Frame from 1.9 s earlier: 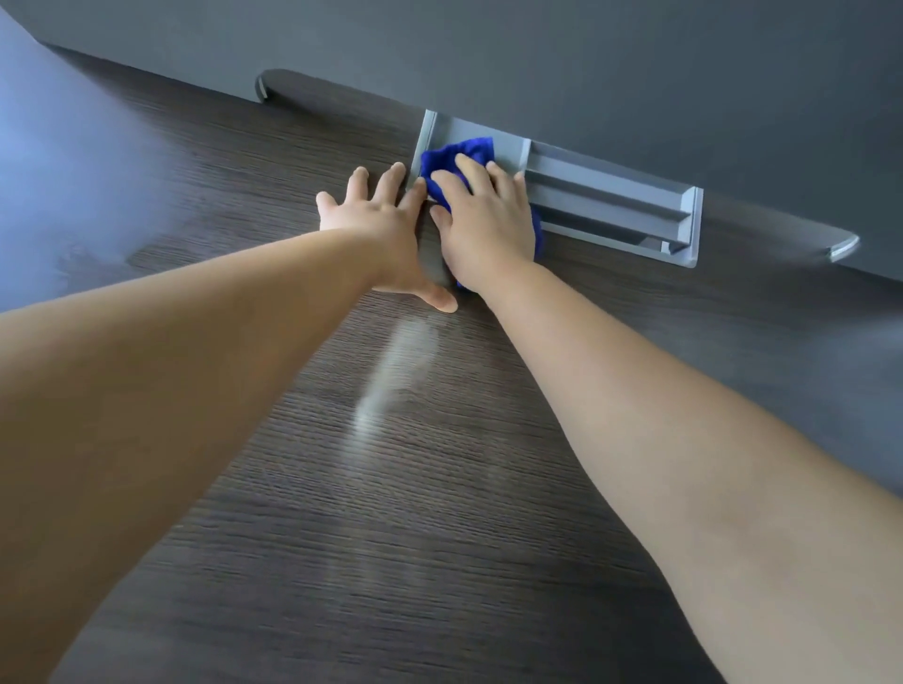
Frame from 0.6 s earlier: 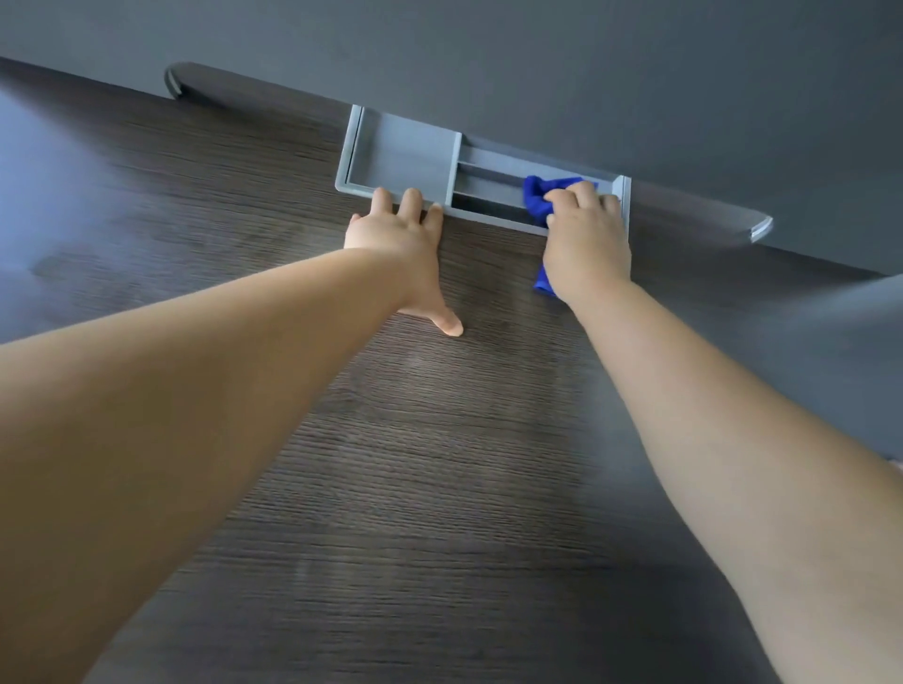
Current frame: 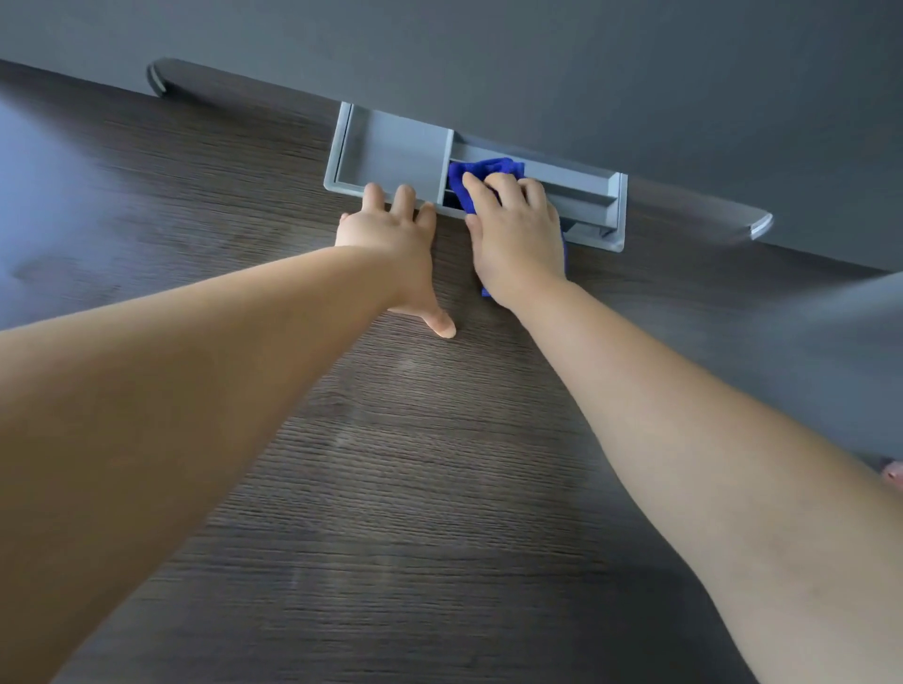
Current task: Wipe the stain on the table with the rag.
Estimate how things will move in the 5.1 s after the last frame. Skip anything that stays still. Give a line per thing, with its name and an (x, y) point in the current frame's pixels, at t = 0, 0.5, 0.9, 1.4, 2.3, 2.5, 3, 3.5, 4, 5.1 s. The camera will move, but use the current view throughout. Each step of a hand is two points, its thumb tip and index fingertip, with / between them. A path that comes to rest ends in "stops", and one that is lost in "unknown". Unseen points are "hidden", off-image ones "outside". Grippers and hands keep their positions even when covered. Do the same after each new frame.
blue rag: (497, 209) (494, 215) (592, 234) (596, 221) (592, 206) (499, 187) (582, 207) (593, 203) (491, 189) (558, 206)
right hand: (471, 210)/(471, 168) (451, 202)/(461, 168) (556, 219)/(567, 198) (593, 225)/(584, 194) (547, 194)/(579, 167) (447, 172)/(477, 139) (524, 186)/(562, 163) (561, 205)/(581, 168) (445, 172)/(460, 132) (525, 193)/(532, 157)

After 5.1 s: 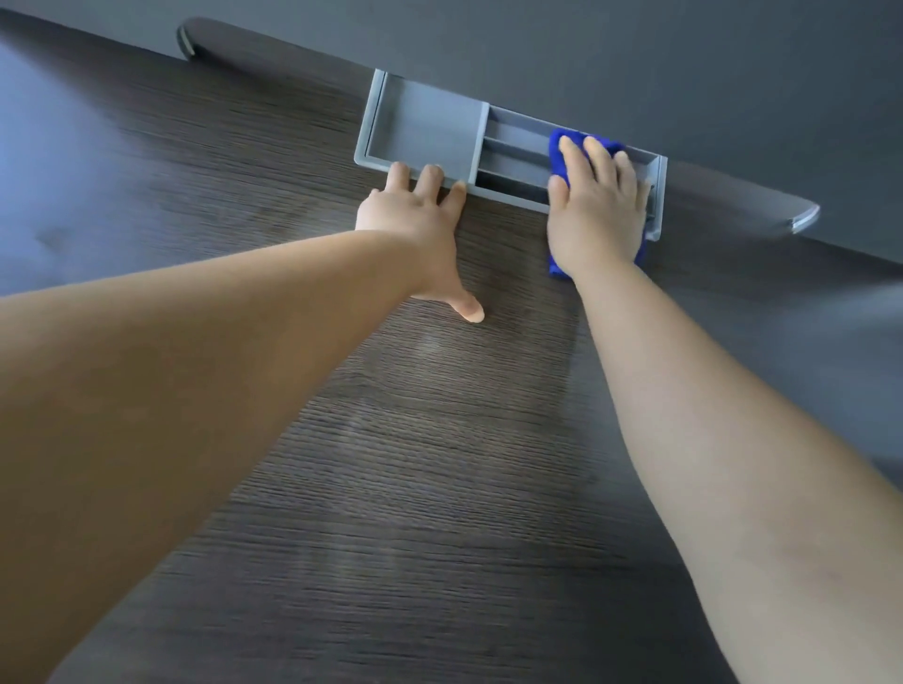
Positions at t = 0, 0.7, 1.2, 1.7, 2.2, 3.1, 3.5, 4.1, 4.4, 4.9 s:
blue rag: (593, 190) (627, 229) (636, 234) (638, 242) (430, 191) (348, 149) (340, 187) (385, 375) (504, 420) (681, 440)
left hand: (482, 316)/(461, 177) (480, 318)/(459, 180) (482, 318)/(460, 176) (485, 317)/(464, 179) (366, 293)/(269, 161) (309, 257)/(255, 163) (246, 232)/(236, 180) (277, 427)/(284, 368) (415, 478)/(411, 413) (574, 521)/(566, 445)
right hand: (560, 175)/(568, 139) (583, 212)/(611, 173) (607, 224)/(635, 185) (606, 229)/(639, 187) (394, 205)/(395, 145) (295, 159)/(303, 98) (285, 199)/(296, 138) (346, 407)/(343, 351) (461, 417)/(490, 366) (639, 430)/(669, 386)

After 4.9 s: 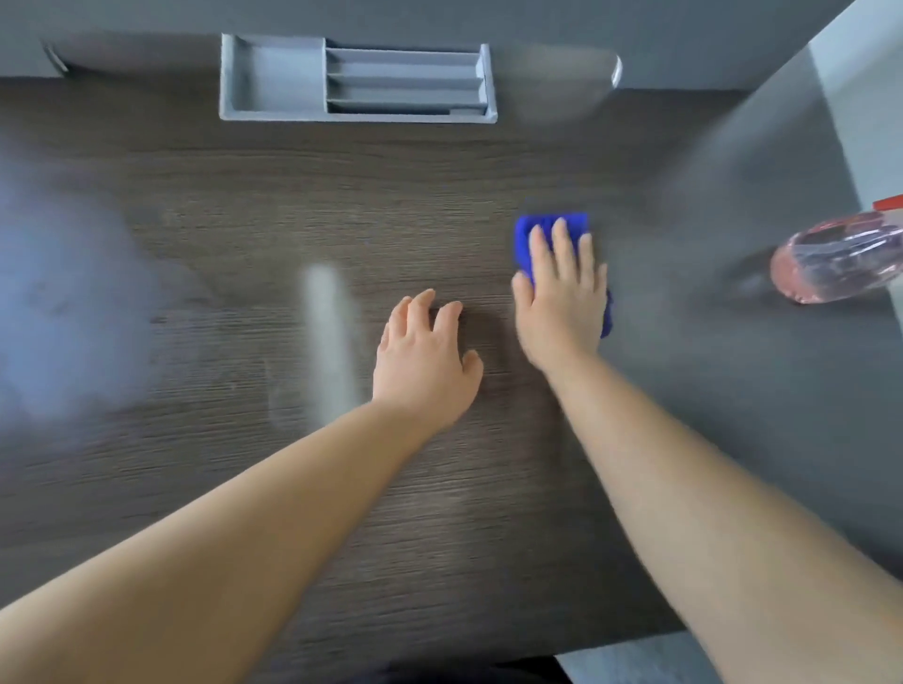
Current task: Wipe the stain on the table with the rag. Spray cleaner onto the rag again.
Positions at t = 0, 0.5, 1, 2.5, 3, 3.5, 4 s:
blue rag: (560, 272) (655, 256) (708, 359) (538, 576) (597, 593) (764, 415) (697, 426)
left hand: (470, 344)/(454, 292) (554, 354)/(526, 305) (549, 391)/(525, 339) (498, 531)/(497, 470) (573, 510)/(585, 491) (665, 360)/(719, 310) (637, 373)/(652, 374)
right hand: (522, 273)/(540, 234) (616, 256)/(627, 217) (662, 359)/(675, 319) (552, 554)/(575, 512) (578, 536)/(576, 479) (784, 386)/(784, 383) (721, 375)/(720, 371)

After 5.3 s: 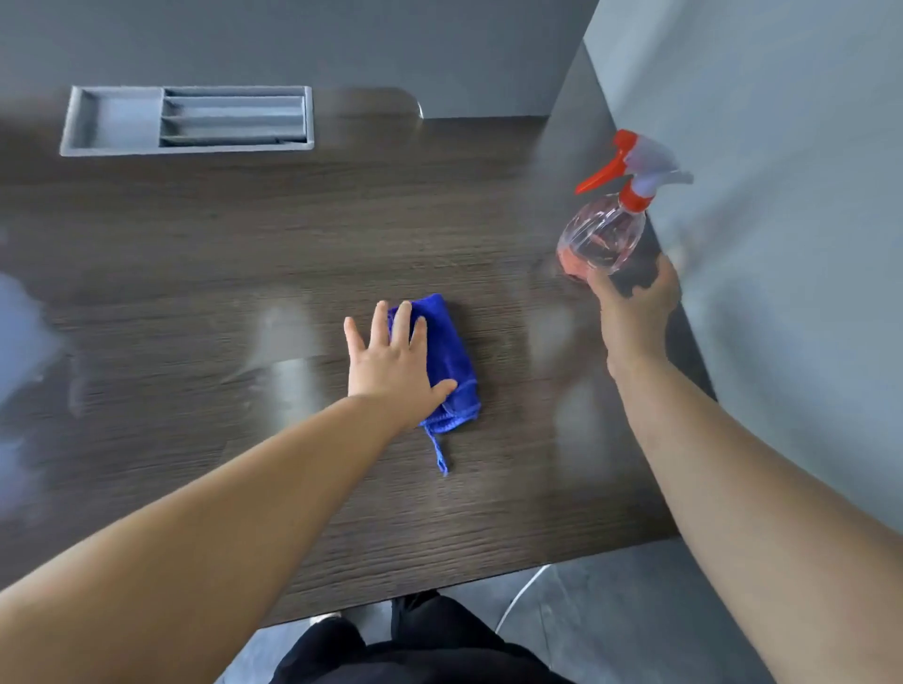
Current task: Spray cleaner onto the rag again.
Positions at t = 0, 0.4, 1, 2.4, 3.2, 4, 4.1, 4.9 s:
clear spray bottle with red trigger: (618, 216) (617, 225) (590, 290) (506, 429) (545, 498) (543, 455) (557, 475) (484, 437)
left hand: (454, 376)/(418, 312) (458, 382)/(423, 319) (455, 392)/(429, 322) (427, 452)/(425, 361) (406, 447)/(419, 362) (404, 441)/(418, 363) stops
right hand: (587, 264)/(657, 257) (606, 222)/(631, 202) (572, 270)/(588, 210) (437, 359)/(437, 347) (460, 428)/(461, 400) (465, 387)/(453, 355) (475, 408)/(460, 375) (422, 367)/(415, 363)

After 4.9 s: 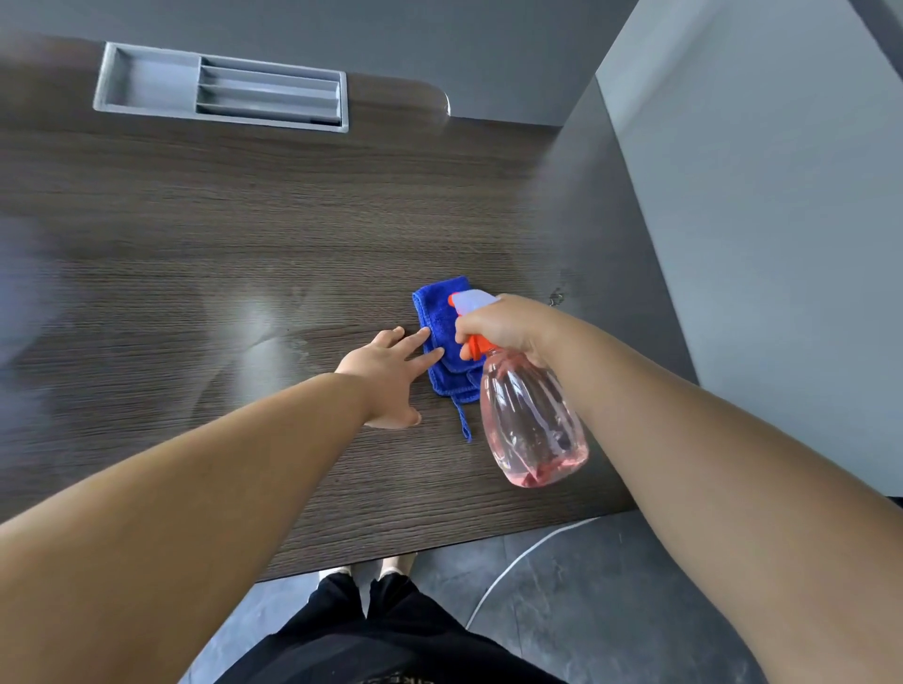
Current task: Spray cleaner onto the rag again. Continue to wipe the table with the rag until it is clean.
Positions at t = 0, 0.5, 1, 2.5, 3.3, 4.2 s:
blue rag: (453, 340) (453, 340) (453, 340) (453, 340) (531, 272) (489, 258)
clear spray bottle with red trigger: (522, 396) (555, 446) (557, 501) (624, 238) stops
left hand: (425, 410)/(444, 341) (425, 410)/(443, 338) (430, 407)/(442, 343) (473, 316)/(414, 277) (421, 318)/(395, 276) (393, 334)/(362, 266)
right hand: (459, 337)/(450, 334) (486, 386)/(477, 357) (487, 425)/(487, 420) (583, 264)/(621, 230) (534, 308)/(532, 279) (455, 260)/(470, 229)

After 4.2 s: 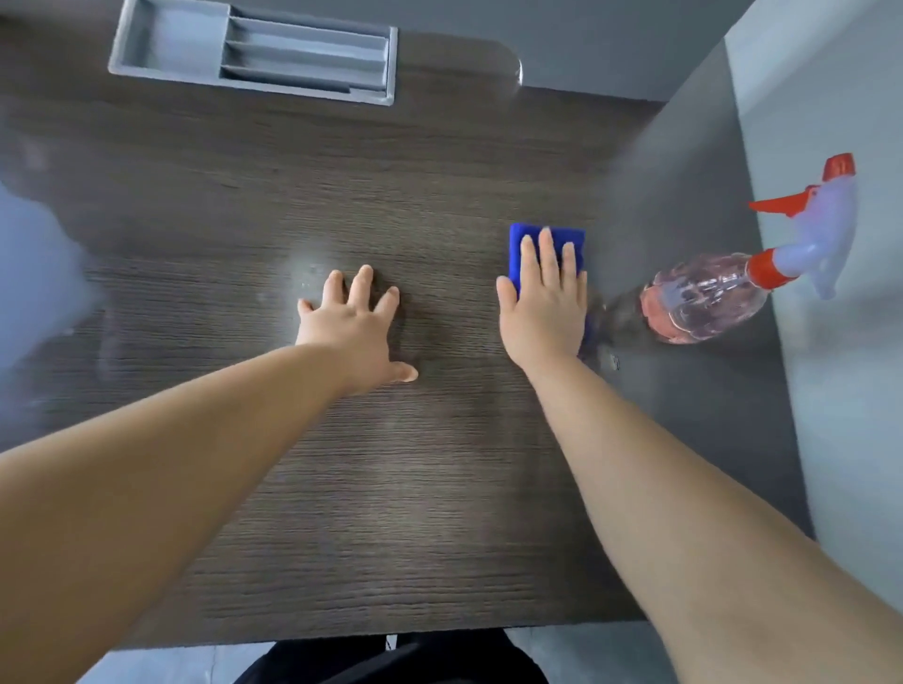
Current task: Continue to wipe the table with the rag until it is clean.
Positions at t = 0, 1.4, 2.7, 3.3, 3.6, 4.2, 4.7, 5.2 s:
blue rag: (547, 279) (483, 216) (451, 160) (499, 147) (507, 204) (494, 302) (458, 417) (530, 438)
left hand: (419, 367)/(392, 279) (403, 338)/(372, 234) (403, 334)/(370, 223) (402, 332)/(369, 220) (404, 334)/(372, 224) (414, 385)/(403, 307) (387, 456)/(391, 381) (436, 507)/(433, 433)
right hand: (505, 278)/(528, 238) (455, 240)/(450, 205) (432, 182)/(421, 140) (463, 149)/(480, 111) (483, 221)/(480, 184) (454, 308)/(474, 264) (430, 446)/(427, 393) (503, 461)/(504, 407)

